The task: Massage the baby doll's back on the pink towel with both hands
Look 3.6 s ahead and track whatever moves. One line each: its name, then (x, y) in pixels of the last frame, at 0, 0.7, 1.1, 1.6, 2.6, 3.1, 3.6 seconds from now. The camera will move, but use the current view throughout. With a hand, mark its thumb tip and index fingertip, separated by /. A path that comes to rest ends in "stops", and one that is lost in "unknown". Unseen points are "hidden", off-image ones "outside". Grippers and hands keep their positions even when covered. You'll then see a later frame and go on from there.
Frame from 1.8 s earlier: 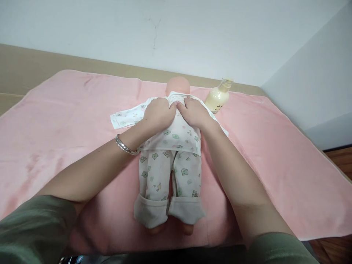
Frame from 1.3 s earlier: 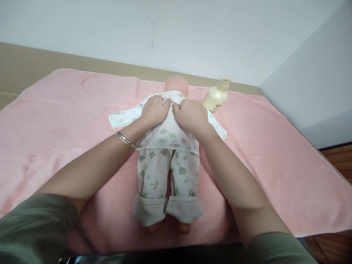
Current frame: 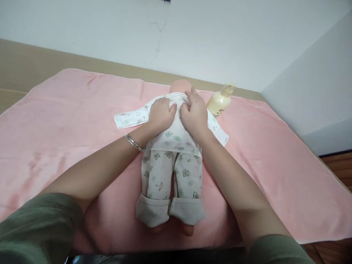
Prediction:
left hand: (173, 102)/(170, 104) (172, 103)/(170, 102) (172, 103)/(172, 103) (172, 103)/(170, 100) (172, 101)/(173, 101) (197, 63)/(205, 75) unknown
right hand: (185, 103)/(181, 92) (182, 106)/(177, 100) (180, 106)/(176, 100) (178, 106)/(177, 101) (180, 103)/(176, 97) (225, 76)/(247, 47) (209, 84)/(211, 78)

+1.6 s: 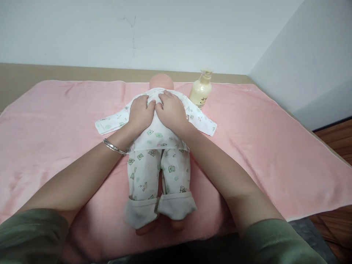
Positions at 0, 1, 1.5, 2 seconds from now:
left hand: (152, 99)/(152, 97) (151, 97)/(154, 97) (169, 53)/(182, 65) unknown
right hand: (159, 102)/(157, 97) (159, 98)/(156, 92) (198, 62)/(214, 27) (186, 73)/(188, 67)

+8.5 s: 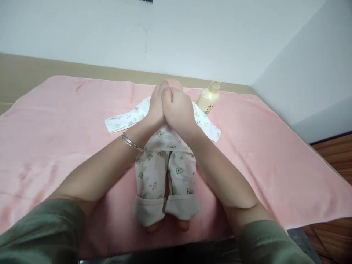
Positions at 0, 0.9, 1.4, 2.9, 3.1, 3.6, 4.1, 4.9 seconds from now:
right hand: (164, 81)/(156, 99) (165, 97)/(161, 94) (161, 111)/(167, 98) (167, 102)/(171, 94) (170, 103)/(178, 95) (169, 100)/(175, 93) (170, 102)/(179, 95) (171, 103)/(178, 97)

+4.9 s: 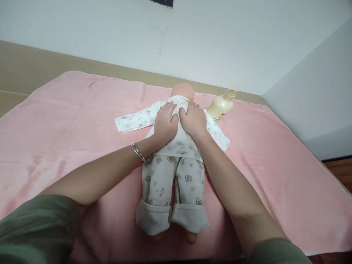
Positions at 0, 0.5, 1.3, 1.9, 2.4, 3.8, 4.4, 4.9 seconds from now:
left hand: (174, 115)/(177, 105) (175, 115)/(177, 105) (180, 120)/(181, 106) (177, 114)/(177, 104) (172, 110)/(175, 101) (176, 111)/(179, 102) stops
right hand: (182, 108)/(189, 102) (183, 108)/(188, 103) (184, 108)/(187, 100) (182, 111)/(184, 103) (180, 114)/(185, 107) (181, 109)/(186, 100) (181, 109)/(183, 105) (181, 109)/(184, 110)

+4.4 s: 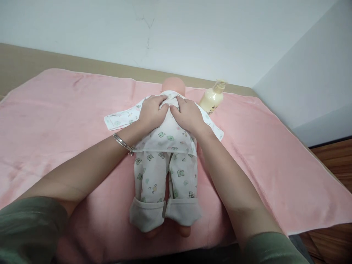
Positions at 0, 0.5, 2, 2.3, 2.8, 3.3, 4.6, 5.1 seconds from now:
left hand: (166, 104)/(168, 98) (166, 104)/(166, 98) (168, 107)/(169, 104) (168, 108)/(171, 109) (170, 110)/(173, 111) (168, 105)/(171, 99) (165, 103)/(169, 106) (171, 110)/(175, 111)
right hand: (171, 103)/(174, 99) (172, 104)/(175, 104) (177, 102)/(175, 99) (176, 104)/(175, 106) (176, 102)/(174, 104) (176, 108)/(175, 114) (171, 111)/(168, 114) (174, 98)/(174, 108)

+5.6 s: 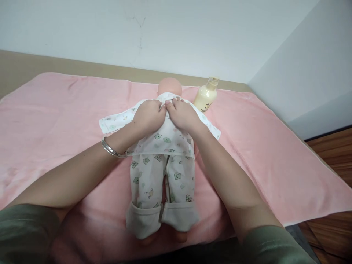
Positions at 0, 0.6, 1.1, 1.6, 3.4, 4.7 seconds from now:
left hand: (164, 106)/(162, 115) (162, 102)/(164, 111) (167, 106)/(168, 112) (164, 100)/(167, 109) (164, 104)/(167, 100) (161, 104)/(166, 100)
right hand: (166, 99)/(167, 106) (168, 106)/(170, 118) (171, 102)/(171, 109) (172, 105)/(170, 116) (167, 100)/(164, 98) (169, 99)/(165, 88)

